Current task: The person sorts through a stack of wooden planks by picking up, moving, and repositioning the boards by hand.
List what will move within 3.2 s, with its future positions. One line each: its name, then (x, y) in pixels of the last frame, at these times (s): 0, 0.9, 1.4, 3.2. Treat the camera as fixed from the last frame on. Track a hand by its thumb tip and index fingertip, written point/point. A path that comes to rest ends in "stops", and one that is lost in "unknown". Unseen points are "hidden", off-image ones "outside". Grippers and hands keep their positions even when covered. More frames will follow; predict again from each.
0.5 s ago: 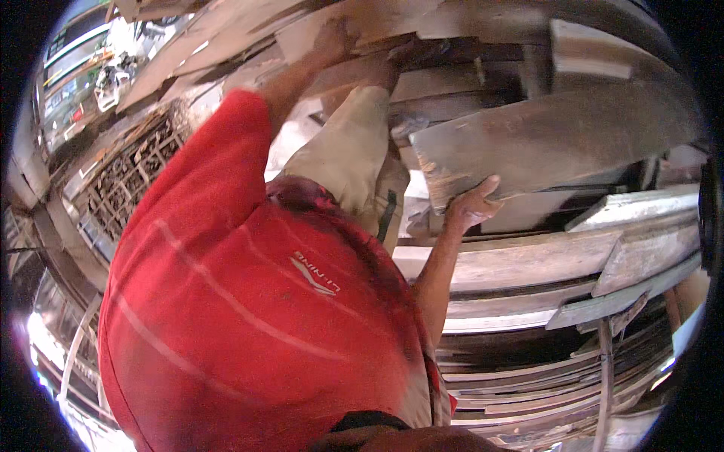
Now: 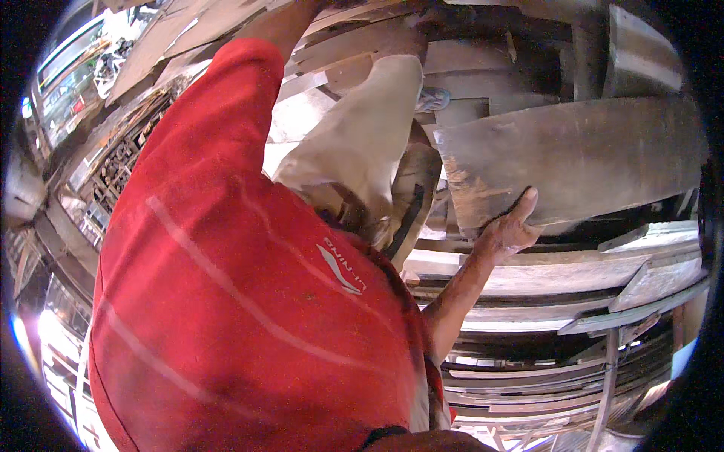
wide gray-brown wooden plank: (577, 160) (554, 188) (549, 222) (472, 107)
left hand: outside (350, 17)/outside (331, 31)/(319, 7) outside
right hand: (537, 189)/(534, 198) (545, 210)/(532, 226) (549, 245)/(546, 263) (401, 153)/(411, 152)

